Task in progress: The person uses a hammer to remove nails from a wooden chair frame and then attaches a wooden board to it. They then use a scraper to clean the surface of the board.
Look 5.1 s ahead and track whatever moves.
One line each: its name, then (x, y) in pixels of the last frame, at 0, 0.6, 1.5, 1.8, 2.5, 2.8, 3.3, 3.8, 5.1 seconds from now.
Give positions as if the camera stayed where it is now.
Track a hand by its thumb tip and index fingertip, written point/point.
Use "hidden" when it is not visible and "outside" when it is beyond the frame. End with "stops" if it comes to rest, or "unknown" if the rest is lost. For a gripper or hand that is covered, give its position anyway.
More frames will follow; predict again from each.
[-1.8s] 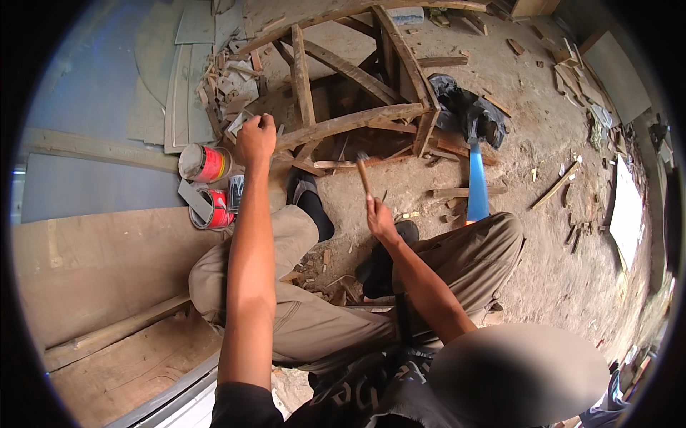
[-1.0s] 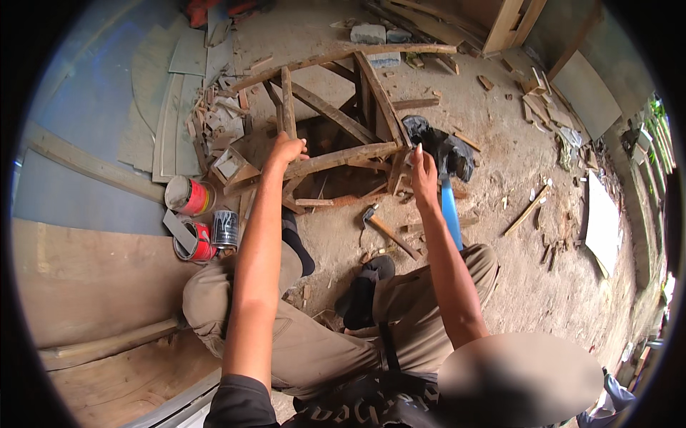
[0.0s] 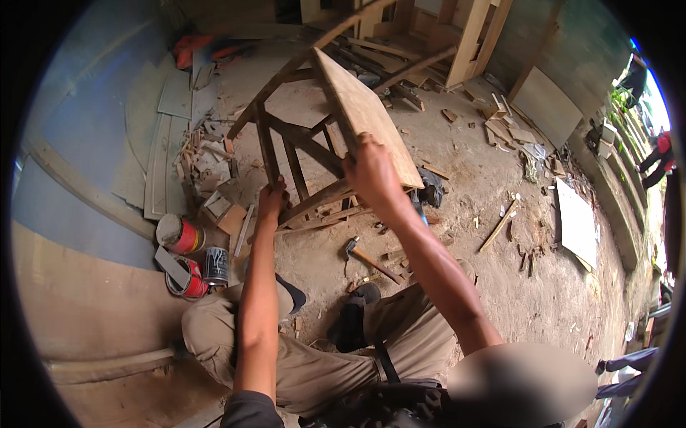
wooden chair frame with plywood seat: (332, 128) (329, 133) (310, 150) (325, 158) (312, 158) (313, 157) (314, 158) (316, 165) (321, 170)
left hand: (282, 175)/(288, 186) (283, 172)/(289, 180) (248, 155)/(246, 156) (258, 180)/(262, 177) (263, 153)/(247, 171) (265, 151)/(250, 170) (266, 148)/(249, 169) (262, 145)/(246, 167) (249, 146)/(249, 159)
right hand: (351, 158)/(360, 147) (406, 137)/(425, 149) (379, 143)/(373, 151) (385, 152)/(386, 162) (367, 128)/(382, 149) (369, 126)/(383, 144) (374, 122)/(381, 138) stops

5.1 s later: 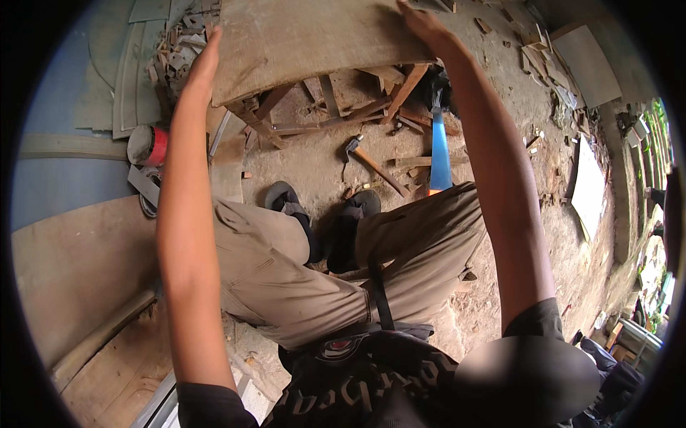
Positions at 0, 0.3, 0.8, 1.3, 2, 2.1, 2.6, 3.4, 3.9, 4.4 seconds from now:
wooden chair frame with plywood seat: (319, 53) (316, 47) (319, 15) (309, 5) (311, 9) (309, 13) (316, 42) (306, 65) (315, 78) (313, 63)
left hand: (219, 30)/(223, 47) (193, 83)/(222, 69) (236, 27)/(234, 36) (220, 13)/(232, 29) (229, 50)/(240, 67) (234, 72)/(243, 86) (262, 133)/(257, 133) (232, 42)/(217, 66) (233, 38)/(219, 63) (234, 37)/(219, 68)
right hand: (399, 2)/(403, 20) (443, 46)/(406, 56) outside outside/(377, 3) (393, 19)/(388, 37) (396, 37)/(388, 52) (399, 102)/(399, 101) (380, 21)/(402, 42) (392, 18)/(408, 48) (385, 20)/(404, 46)

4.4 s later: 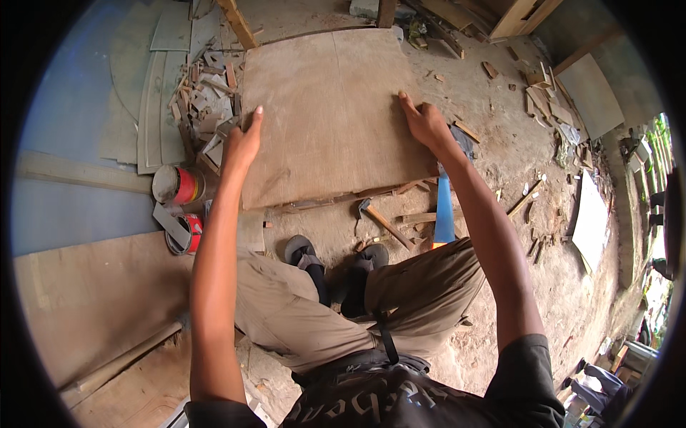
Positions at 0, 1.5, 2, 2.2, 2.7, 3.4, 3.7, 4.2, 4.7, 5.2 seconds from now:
wooden chair frame with plywood seat: (332, 118) (327, 158) (316, 135) (313, 127) (308, 120) stops
plywood board, white on one side and stained brown on the other: (591, 220) (591, 220) (591, 220) (591, 220) (591, 220) (583, 229) (587, 232) (590, 210) (605, 184) (623, 194)
left hand: (263, 108)/(248, 131) (261, 102)/(252, 131) (356, 130)/(342, 100) (420, 147)/(415, 128) (499, 171)/(493, 164) (551, 220)/(548, 218) (556, 214)/(550, 215) (556, 208)/(545, 208) (565, 174)/(557, 180) (588, 165)/(580, 175)
right hand: (400, 97)/(416, 119) (394, 88)/(411, 109) (410, 110)/(428, 111) (490, 183)/(496, 188) (554, 222)/(548, 225) (569, 241)/(561, 247) (574, 239)/(571, 242) (551, 241)/(541, 240) (561, 247)/(571, 232) (633, 233)/(634, 231)

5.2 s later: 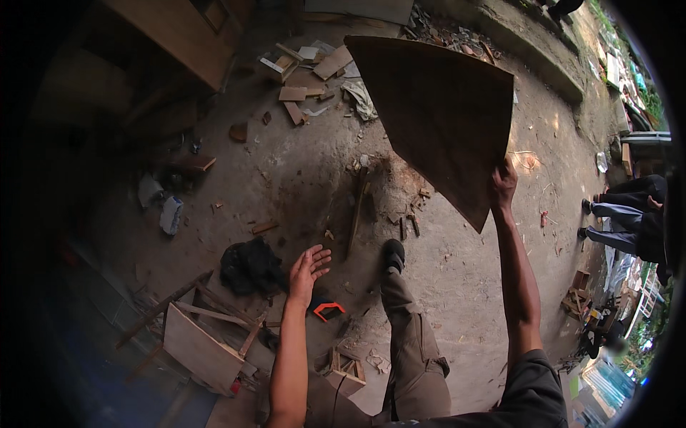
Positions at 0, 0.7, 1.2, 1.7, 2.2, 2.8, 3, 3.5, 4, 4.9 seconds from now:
claw hammer with wooden handle: (283, 325) (283, 325) (283, 325) (283, 325) (283, 325) (283, 325) (283, 325) (280, 320) (279, 312) (283, 311)
plywood board, white on one side and stained brown on the other: (445, 118) (339, 228) (316, 259) (298, 258) (304, 259) (322, 258) (324, 260) (323, 255) (328, 254) (333, 288)
left hand: (307, 252)/(321, 247) (290, 314)/(306, 306) (276, 308)/(287, 305) (272, 282)/(278, 285) (278, 289)/(283, 292) (270, 333)/(279, 337) (284, 337)/(290, 339) (288, 315)/(282, 321) (286, 311)/(290, 312) (286, 323)/(294, 326)
right hand: (493, 163)/(495, 155) (447, 231)/(438, 228) (388, 261)/(387, 265) (377, 251)/(376, 251) (378, 261)/(376, 262) (381, 279)/(378, 285) (365, 292)/(364, 293) (363, 282)/(360, 282) (364, 280)/(361, 279) (341, 298)/(338, 300)

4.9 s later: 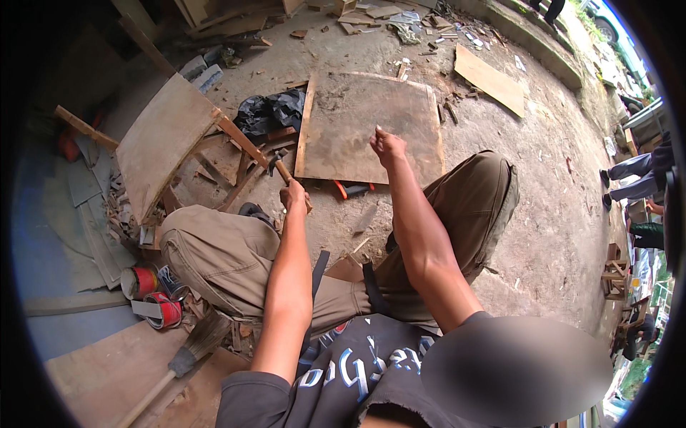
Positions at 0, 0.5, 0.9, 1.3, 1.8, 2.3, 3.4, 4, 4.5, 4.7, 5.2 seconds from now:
claw hammer with wooden handle: (287, 178) (327, 170) (378, 172) (392, 182) (393, 173) (372, 129) (338, 159) (345, 146) (358, 141) (364, 138) (395, 120)
plywood board, white on one side and stained brown on the other: (370, 123) (370, 123) (370, 123) (370, 128) (374, 129) (375, 123) (377, 121) (383, 124) (386, 122) (388, 111) (410, 93)
left hand: (289, 177)/(298, 188) (318, 179)/(327, 187) (324, 175)/(318, 173) (302, 174)/(288, 173) (297, 172)/(301, 175) (320, 166)/(318, 168) (309, 157)/(338, 162) (308, 157)/(338, 165) (317, 155)/(343, 165) (322, 141)/(350, 152) (364, 106)/(383, 115)
right hand: (379, 127)/(374, 133) (333, 163)/(332, 177) (374, 169)/(373, 179) (393, 186)/(388, 195) (394, 176)/(390, 188) (372, 139)/(375, 143) (348, 173)/(343, 189) (350, 164)/(346, 177) (356, 160)/(359, 173) (345, 172)/(374, 164) (400, 142)/(414, 137)

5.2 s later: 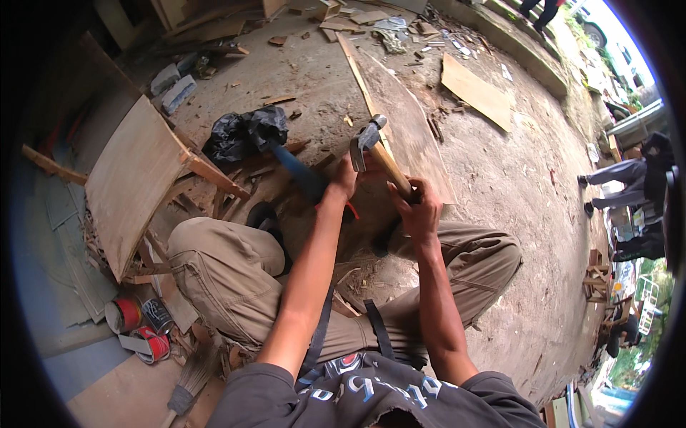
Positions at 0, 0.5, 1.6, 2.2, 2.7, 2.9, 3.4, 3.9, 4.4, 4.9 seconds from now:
claw hammer with wooden handle: (388, 165) (476, 169) (536, 217) (489, 206) (508, 212) (512, 213) (516, 200) (490, 210) (435, 208) (463, 173)
plywood board, white on one side and stained brown on the other: (402, 123) (427, 120) (458, 126) (456, 129) (452, 135) (451, 135) (451, 132) (455, 133) (457, 131) (451, 127)
left hand: (350, 139)/(370, 147) (418, 128)/(424, 116) (471, 105)/(464, 93) (464, 110)/(460, 99) (455, 115)/(450, 103) (455, 116)/(450, 105) (455, 116)/(449, 106) (462, 111)/(455, 99) (464, 107)/(458, 96) (461, 112)/(456, 101)
right hand: (392, 187)/(407, 180) (463, 192)/(472, 190) (526, 231)/(512, 225) (503, 207)/(482, 206) (528, 208)/(507, 208) (534, 212)/(513, 207) (539, 201)/(514, 190) (490, 202)/(476, 197) (426, 206)/(420, 207) (466, 169)/(446, 169)

